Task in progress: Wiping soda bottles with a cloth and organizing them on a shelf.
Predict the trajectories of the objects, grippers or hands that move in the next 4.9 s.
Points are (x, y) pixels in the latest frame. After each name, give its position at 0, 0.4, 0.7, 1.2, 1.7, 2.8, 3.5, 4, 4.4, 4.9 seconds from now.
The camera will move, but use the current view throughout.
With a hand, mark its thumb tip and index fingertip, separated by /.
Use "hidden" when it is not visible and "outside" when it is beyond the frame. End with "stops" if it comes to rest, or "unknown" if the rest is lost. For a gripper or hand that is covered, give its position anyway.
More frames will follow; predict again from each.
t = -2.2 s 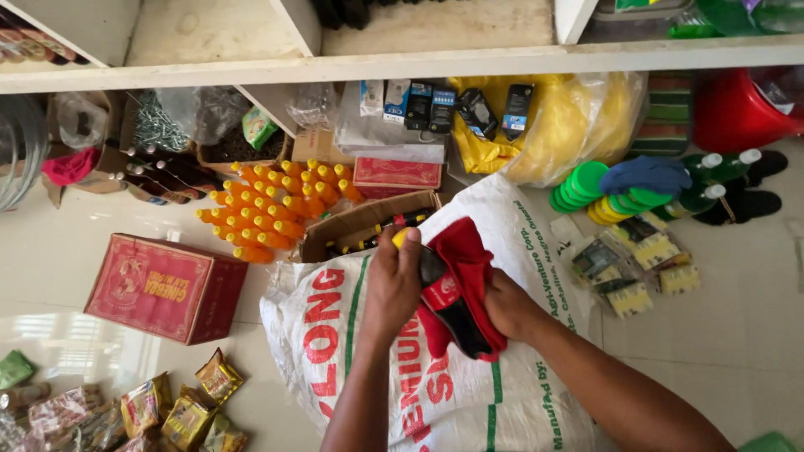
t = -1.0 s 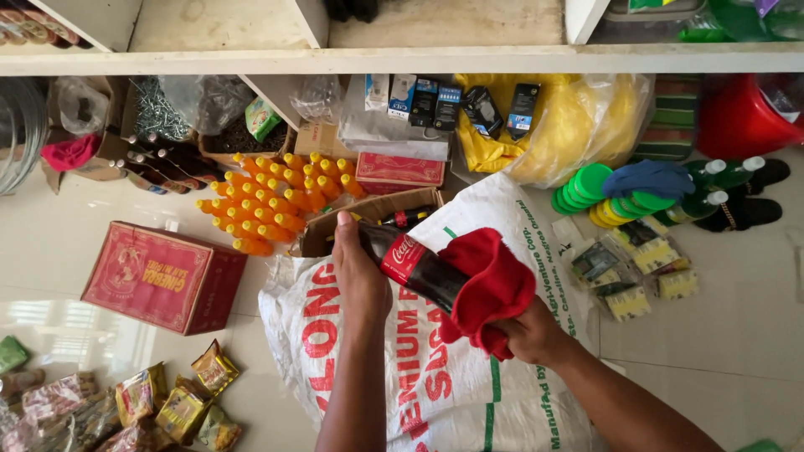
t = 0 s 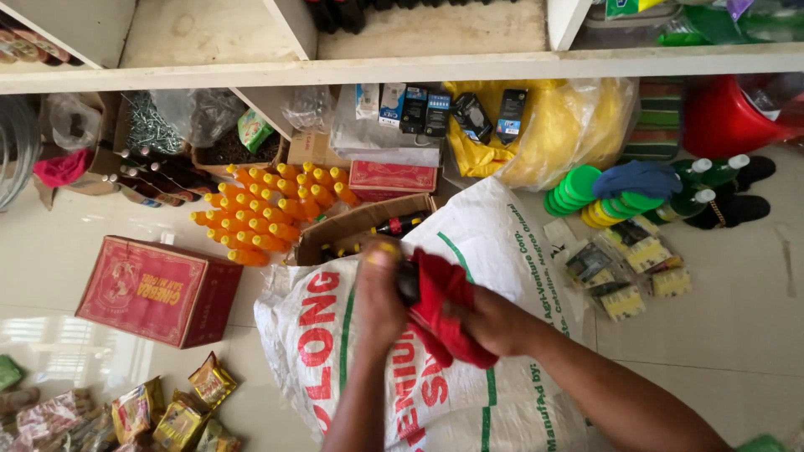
small Coca-Cola bottle with yellow cap: (421, 289) (402, 299) (405, 292) (396, 297) (412, 305) (416, 302) (430, 310) (454, 348) (449, 325) (417, 284)
red cloth: (446, 305) (473, 316) (486, 302) (474, 311) (437, 303) (456, 333) (457, 324) (459, 324) (472, 341) (469, 319)
left hand: (385, 252)/(409, 267) (312, 268)/(347, 265) (318, 267)/(352, 261) (311, 264)/(340, 259) (400, 276)/(416, 274) (374, 259)/(396, 262) (419, 276)/(431, 281) (421, 289)/(436, 295) (421, 286)/(431, 290) (377, 250)/(393, 248)
right hand: (443, 306)/(446, 322) (480, 302)/(467, 313) (477, 318)/(472, 327) (479, 319)/(455, 307) (423, 332)/(419, 309) (441, 342)/(429, 330) (446, 342)/(438, 327) (449, 299)/(429, 306) (476, 312)/(458, 324) (477, 300)/(464, 323)

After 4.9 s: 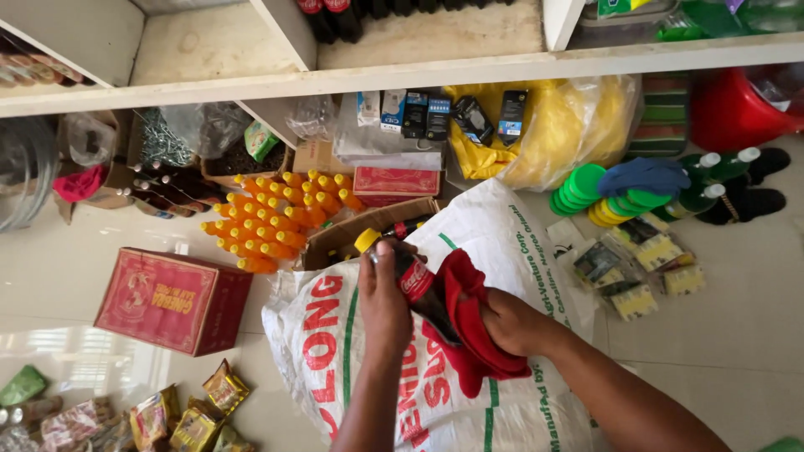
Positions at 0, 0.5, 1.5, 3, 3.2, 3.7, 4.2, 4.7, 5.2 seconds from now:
small Coca-Cola bottle with yellow cap: (418, 286) (399, 285) hidden (395, 296) (395, 289) (377, 291) (373, 293) (364, 287) (367, 285)
red cloth: (472, 320) (476, 302) (413, 275) (433, 307) (420, 282) (433, 300) (424, 318) (433, 306) (444, 285)
left hand: (378, 253)/(395, 250) (339, 244)/(363, 240) (407, 272)/(401, 242) (341, 271)/(348, 237) (374, 278)/(379, 241) (313, 270)/(327, 239) (303, 262)/(327, 227) (281, 260)/(312, 237) (295, 282)/(329, 261)
right hand: (481, 301)/(468, 324) (469, 299)/(460, 312) (405, 336)/(407, 283) (421, 326)/(418, 317) (401, 307)/(403, 293) (427, 334)/(421, 315) (419, 317)/(412, 326) (430, 332)/(418, 314) (433, 331)/(421, 322)

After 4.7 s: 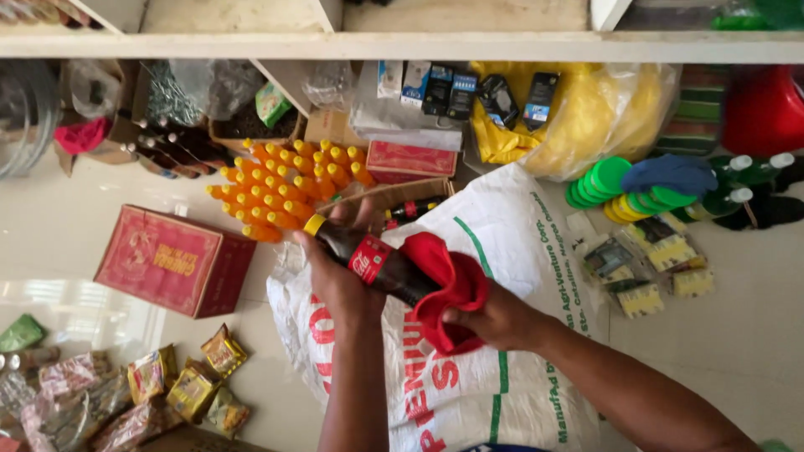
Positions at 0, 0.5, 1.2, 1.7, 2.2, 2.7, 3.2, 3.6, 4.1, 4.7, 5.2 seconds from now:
small Coca-Cola bottle with yellow cap: (377, 265) (380, 262) (403, 265) (417, 275) (427, 284) (420, 289) (425, 282) (427, 288) (393, 279) (380, 264) (387, 261)
red cloth: (448, 289) (462, 268) (428, 270) (438, 286) (454, 281) (451, 284) (454, 274) (450, 285) (429, 290) (447, 285) (458, 269)
left hand: (294, 231)/(326, 209) (306, 255)/(343, 236) (437, 253)/(406, 218) (417, 277)/(411, 242) (433, 287)/(427, 252) (409, 279)/(433, 255) (409, 266)/(431, 243) (418, 271)/(437, 239) (348, 259)/(325, 203) (298, 236)/(337, 199) (315, 253)/(352, 238)
right hand: (444, 315)/(433, 296) (448, 314)/(435, 304) (439, 314)/(415, 278) (427, 265)/(425, 288) (440, 254)/(433, 262) (453, 270)/(431, 247) (453, 281)/(437, 261) (447, 285)/(427, 255) (423, 305)/(402, 260) (442, 323)/(438, 289) (451, 303)/(448, 291)

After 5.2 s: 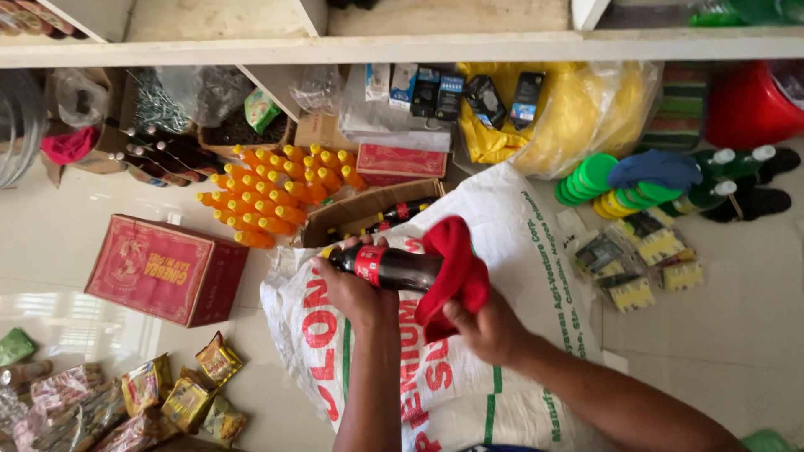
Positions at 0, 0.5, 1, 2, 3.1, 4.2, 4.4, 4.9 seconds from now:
small Coca-Cola bottle with yellow cap: (383, 266) (379, 266) (389, 262) (398, 262) (410, 261) (425, 266) (369, 259) (375, 253)
red cloth: (454, 274) (453, 267) (427, 264) (434, 290) (429, 256) (445, 258) (437, 284) (441, 269)
left hand: (311, 259)/(348, 244) (301, 254)/(339, 239) (340, 246)/(377, 240) (376, 248)/(385, 241) (401, 253)/(408, 241) (420, 256)/(421, 237) (313, 236)/(340, 209) (306, 231)/(349, 213)
right hand: (447, 308)/(444, 296) (433, 326)/(430, 286) (415, 331)/(400, 277) (434, 309)/(432, 313) (423, 269)/(420, 274) (442, 247)/(437, 255) (435, 313)/(431, 292) (445, 314)/(424, 302)

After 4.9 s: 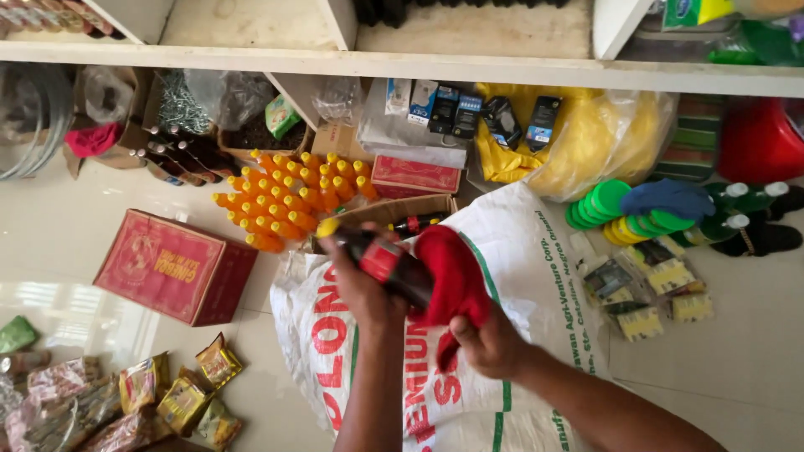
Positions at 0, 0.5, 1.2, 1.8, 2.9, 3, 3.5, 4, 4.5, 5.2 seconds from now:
small Coca-Cola bottle with yellow cap: (387, 265) (412, 277) (414, 292) (426, 305) (452, 310) (454, 315) (456, 306) (429, 285) (454, 267) (464, 288)
red cloth: (452, 282) (447, 307) (457, 320) (455, 326) (468, 312) (470, 310) (476, 295) (462, 283) (503, 246) (483, 253)
left hand: (322, 240)/(363, 225) (380, 254)/(369, 210) (377, 241)/(385, 238) (425, 272)/(428, 278) (447, 276)/(424, 320) (447, 278)/(428, 317) (449, 290)/(429, 322) (390, 266)/(409, 294) (410, 283)/(428, 296) (439, 308)/(430, 326)
right hand: (456, 327)/(434, 315) (449, 310)/(430, 278) (453, 314)/(446, 326) (456, 291)/(434, 309) (458, 294)/(441, 296) (459, 283)/(444, 287) (468, 280)/(456, 286) (463, 281)/(463, 293) (516, 223)/(508, 220) (502, 238)/(492, 254)

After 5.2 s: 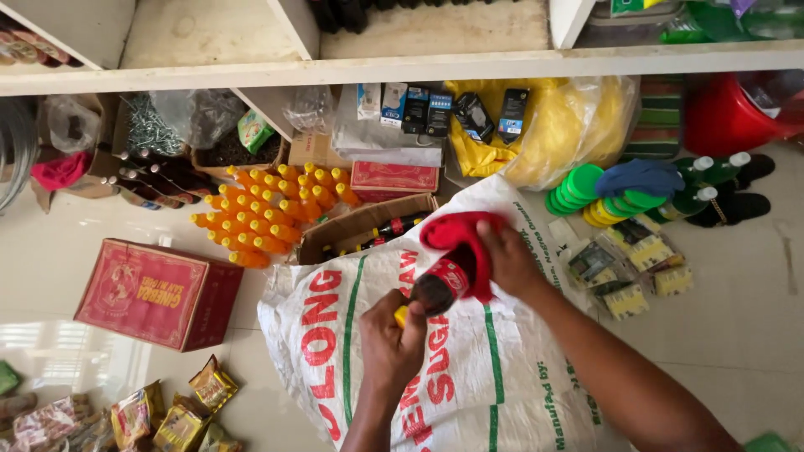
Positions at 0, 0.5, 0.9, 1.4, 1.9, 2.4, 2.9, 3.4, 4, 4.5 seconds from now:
small Coca-Cola bottle with yellow cap: (446, 280) (455, 332) (424, 312) (449, 272) (458, 321) (458, 319) (469, 307) (459, 305) (459, 329) (460, 318)
red cloth: (465, 245) (484, 337) (452, 322) (477, 264) (466, 270) (458, 253) (451, 239) (456, 225) (451, 272) (443, 241)
left hand: (423, 302)/(416, 320) (436, 300)/(439, 310) (418, 295)/(410, 311) (461, 304)/(446, 273) (453, 334)/(465, 319) (450, 325)/(485, 324) (456, 311)/(495, 309) (481, 318)/(456, 299) (434, 345)/(483, 345) (446, 324)/(472, 329)
right hand: (483, 228)/(475, 244) (455, 301)/(443, 319) (432, 351)/(422, 319) (480, 239)/(463, 225) (453, 267)/(447, 268) (449, 252)/(446, 253) (466, 204)/(447, 211) (444, 271)/(442, 252) (457, 265)/(438, 260) (473, 223)/(456, 222)

